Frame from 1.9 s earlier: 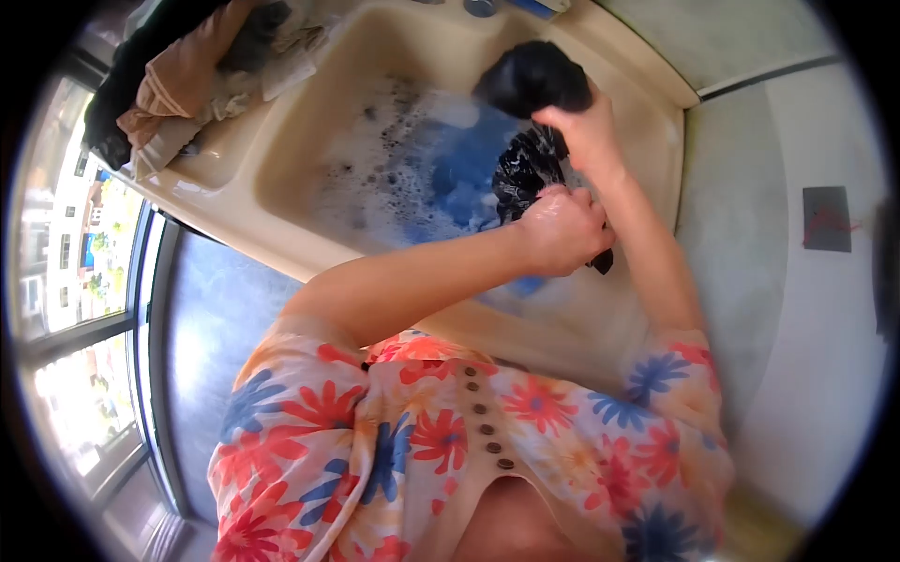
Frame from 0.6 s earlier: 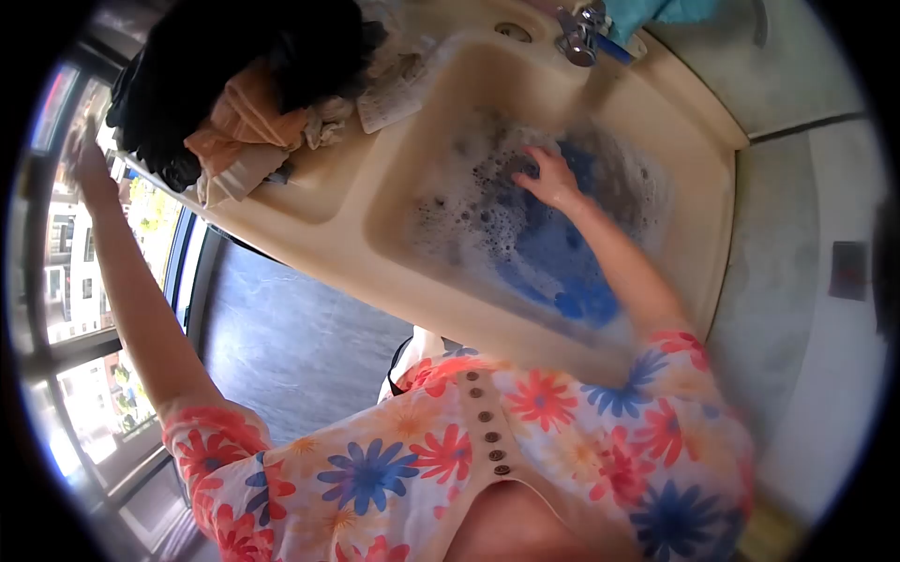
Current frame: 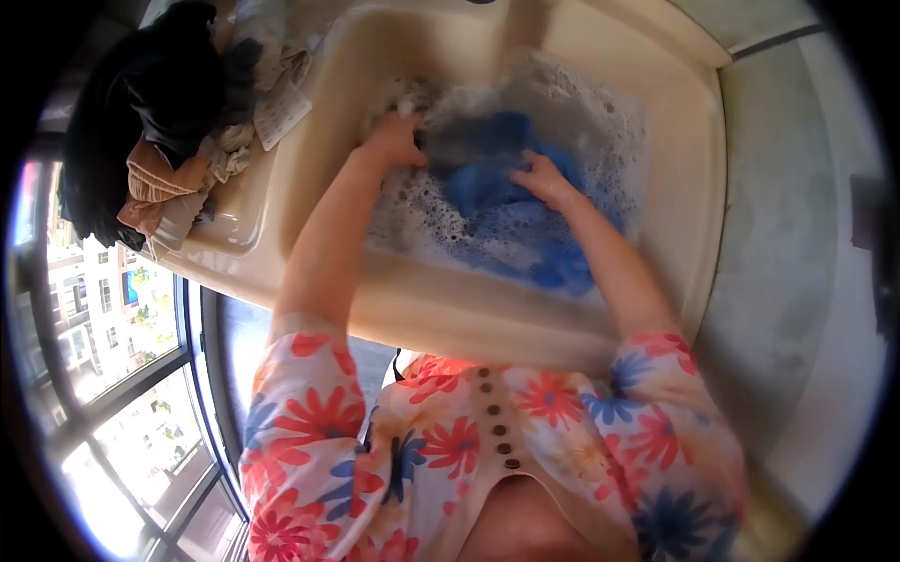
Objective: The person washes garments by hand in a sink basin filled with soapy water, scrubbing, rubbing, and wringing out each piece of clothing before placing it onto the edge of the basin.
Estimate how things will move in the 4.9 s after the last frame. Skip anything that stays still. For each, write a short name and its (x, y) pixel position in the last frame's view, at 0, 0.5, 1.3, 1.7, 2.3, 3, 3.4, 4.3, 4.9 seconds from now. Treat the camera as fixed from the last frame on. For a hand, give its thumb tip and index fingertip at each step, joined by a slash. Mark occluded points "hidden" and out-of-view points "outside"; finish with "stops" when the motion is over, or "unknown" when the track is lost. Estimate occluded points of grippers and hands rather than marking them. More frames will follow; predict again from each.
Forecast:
bunch of mixed socks: hidden hidden (501, 98) (470, 138) (493, 136) (485, 121) (504, 134) (504, 101) (498, 139)
blue garment: (517, 194) (547, 206) (554, 189) stops
left hand: (416, 152)/(414, 124) (391, 188)/(399, 170) (501, 144)/(497, 119) (414, 144)/(406, 130) (449, 114)/(458, 106) (458, 91)/(452, 63) (415, 136)/(414, 132) (488, 83)/(495, 101) (413, 222)/(404, 201)
right hand: (512, 170)/(511, 160) (569, 165)/(574, 149) (529, 63)/(511, 52) (494, 154)/(499, 147) (520, 120)/(513, 119) (489, 106)/(494, 100) (565, 115)/(562, 125) (505, 105)/(502, 88) (525, 157)/(520, 154)

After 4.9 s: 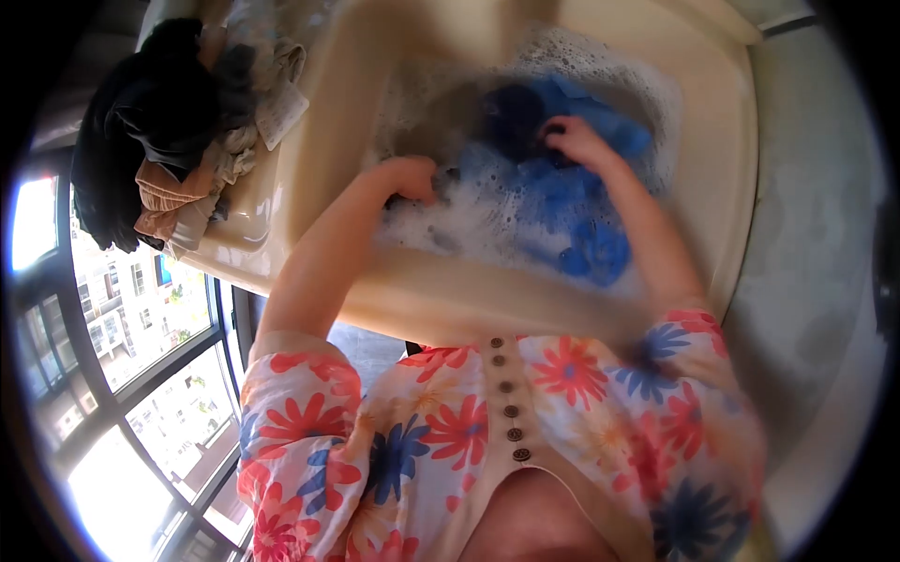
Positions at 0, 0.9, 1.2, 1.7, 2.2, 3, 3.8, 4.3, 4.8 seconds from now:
bunch of mixed socks: (519, 119) (516, 134) (509, 144) (517, 138) (526, 132) (523, 140) (536, 115) (558, 118) (534, 134)
left hand: (429, 210)/(421, 187) (428, 162)/(440, 164) (412, 180)/(416, 175) (514, 130)/(514, 119) (435, 180)/(428, 170) (455, 139)/(469, 128) (436, 149)/(437, 137) (460, 219)/(468, 205) (422, 141)/(456, 114)
right hand: (548, 139)/(542, 135) (506, 151)/(493, 138) (518, 152)/(508, 145) (511, 138)/(505, 128) (521, 140)/(525, 132) (525, 133)/(516, 131) (569, 75)/(548, 76) (585, 95)/(573, 92) (524, 128)/(511, 114)

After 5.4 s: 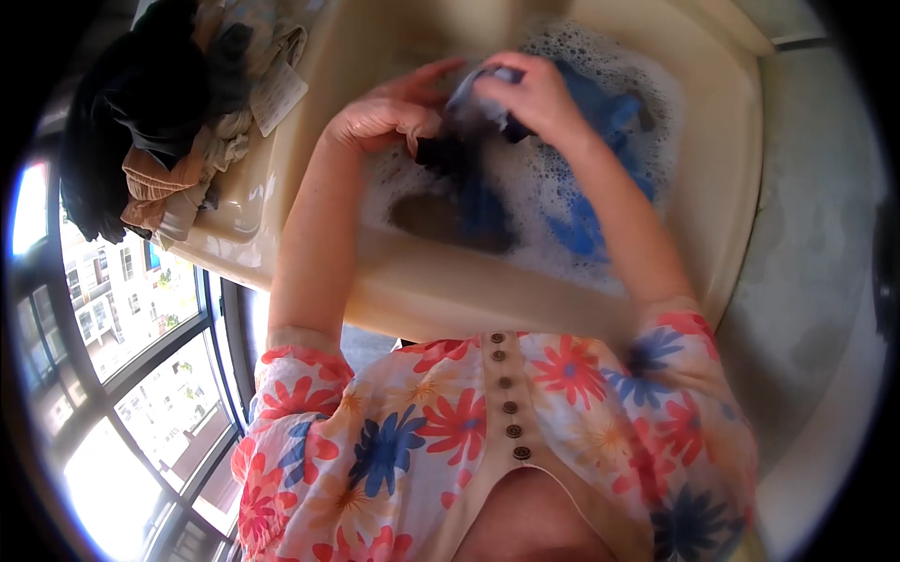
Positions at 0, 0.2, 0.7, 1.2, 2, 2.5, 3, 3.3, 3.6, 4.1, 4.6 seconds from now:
bunch of mixed socks: (488, 107) (512, 106) (538, 111) (525, 119) (537, 86) (578, 112) (563, 117) (563, 122) (509, 116) (466, 114) (404, 167)
left hand: (435, 126)/(459, 75) (435, 145)/(439, 135) (421, 176)/(424, 163) (455, 98)/(467, 79) (447, 112)/(455, 94) (426, 149)/(433, 146) (433, 208)/(431, 201) (447, 192)/(441, 192) (454, 128)/(453, 141) (429, 97)/(431, 74) (430, 89)/(461, 81)
right hand: (479, 88)/(481, 77) (506, 94)/(513, 89) (552, 108)/(552, 99) (520, 96)/(506, 80) (555, 51)/(552, 36) (617, 91)/(617, 77) (572, 103)/(565, 84) (566, 113)/(557, 93) (497, 120)/(483, 91) (475, 118)/(486, 103) (392, 155)/(398, 126)

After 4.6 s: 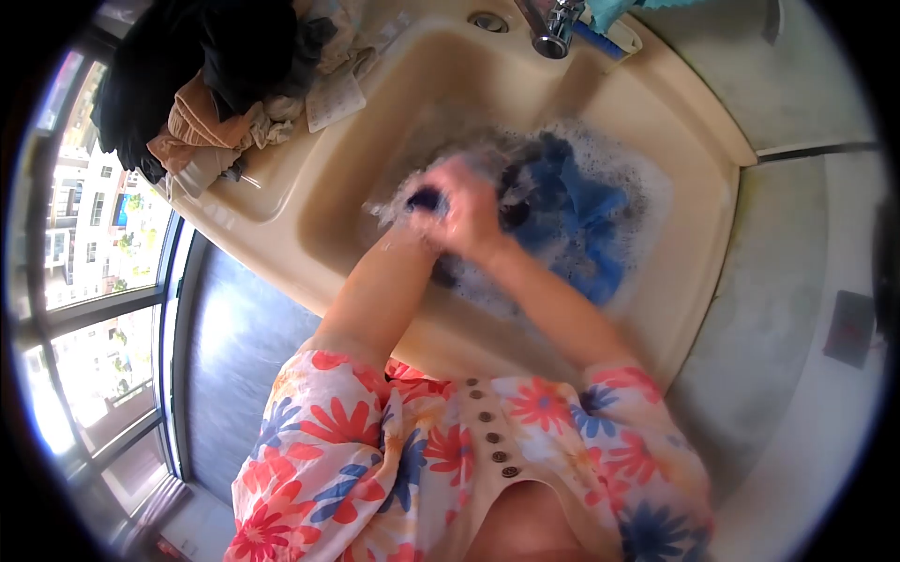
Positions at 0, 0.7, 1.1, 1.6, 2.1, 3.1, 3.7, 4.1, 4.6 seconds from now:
bunch of mixed socks: (429, 202) (498, 185) (501, 175) (482, 188) (503, 169) (515, 185) (537, 178) (520, 185) (513, 198)
left hand: (467, 144)/(491, 144) (502, 158)/(501, 169) (492, 140)/(485, 139) (495, 158)/(505, 168) (484, 151)/(471, 138) (501, 186)/(501, 137) (525, 170)/(516, 149) (523, 159)/(526, 143) (508, 129)/(524, 148)
right hand: (429, 188)/(441, 166) (490, 186)/(500, 173) (522, 163)/(533, 156) (468, 193)/(478, 173) (531, 187)/(542, 180) (526, 186)/(535, 177) (574, 163)/(568, 153) (538, 176)/(542, 145) (522, 212)/(521, 179)

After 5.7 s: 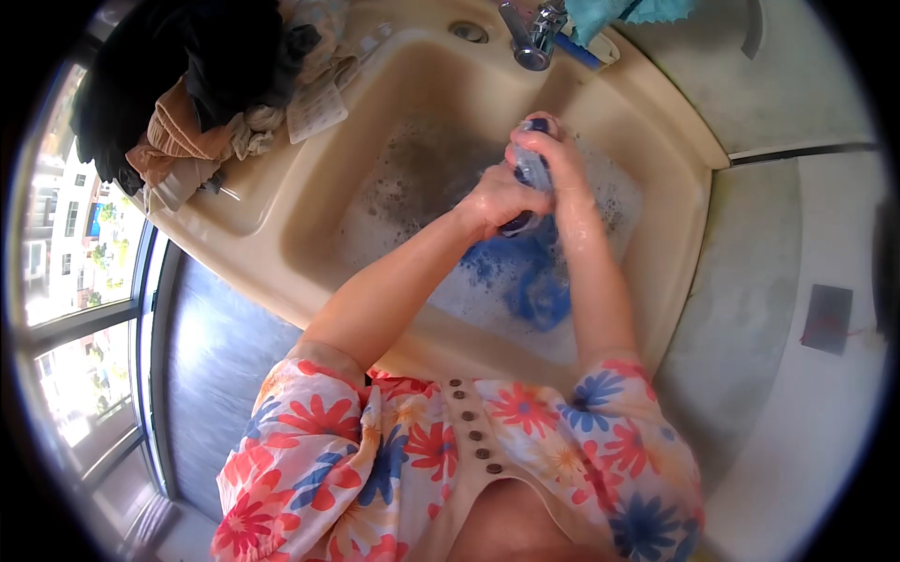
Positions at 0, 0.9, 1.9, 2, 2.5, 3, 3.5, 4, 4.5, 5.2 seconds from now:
bunch of mixed socks: (530, 174) (542, 187) (494, 108) (458, 44) (406, 15) (374, 17) stops
blue garment: (523, 270) (523, 270) (523, 270) (523, 270) (537, 246) (537, 258) (576, 233) (530, 222) (557, 230) (534, 221)
left hand: (545, 206)/(543, 193) (544, 176)/(560, 194) (509, 135)/(482, 111) (474, 81)/(443, 41) (424, 44)/(428, 10) (534, 192)/(516, 206) (515, 160)/(514, 159) (475, 189)/(475, 173) (495, 154)/(505, 172) (475, 215)/(479, 182)
right hand: (525, 138)/(530, 127) (593, 157)/(555, 107) (536, 132)/(502, 126) (518, 174)/(516, 148) (533, 231)/(535, 223) (539, 222)/(545, 221) (565, 208)/(568, 201) (556, 231)/(559, 217) (468, 210)/(483, 193) (533, 230)/(556, 210)

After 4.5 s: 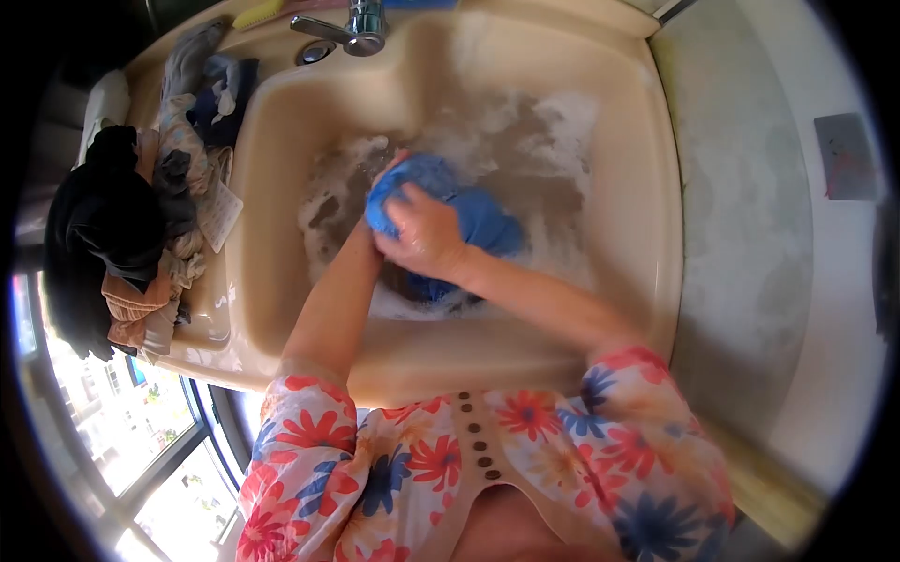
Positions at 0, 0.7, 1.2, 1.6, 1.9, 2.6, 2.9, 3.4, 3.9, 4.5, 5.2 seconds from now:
blue garment: (447, 218) (456, 201) (454, 223) (448, 198) (465, 202) (451, 196) (471, 204) (505, 198) (487, 189) (463, 180) (473, 185)
left hand: (396, 151)/(422, 158) (421, 213)/(412, 177) (415, 152)/(428, 159) (388, 179)/(379, 157) (385, 155)/(387, 154) (362, 141)/(357, 133) (410, 167)/(402, 157) (420, 165)/(431, 165) (441, 155)/(441, 153) (381, 148)/(380, 149) (380, 143)/(360, 144)
right hand: (390, 223)/(398, 198) (488, 196)/(502, 163) (413, 168)/(431, 164) (500, 190)/(516, 174) (520, 170)/(519, 159) (534, 194)/(540, 191) (480, 164)/(480, 157) (393, 195)/(403, 194) (496, 136)/(499, 138) (509, 147)/(513, 143) (526, 151)/(539, 136)

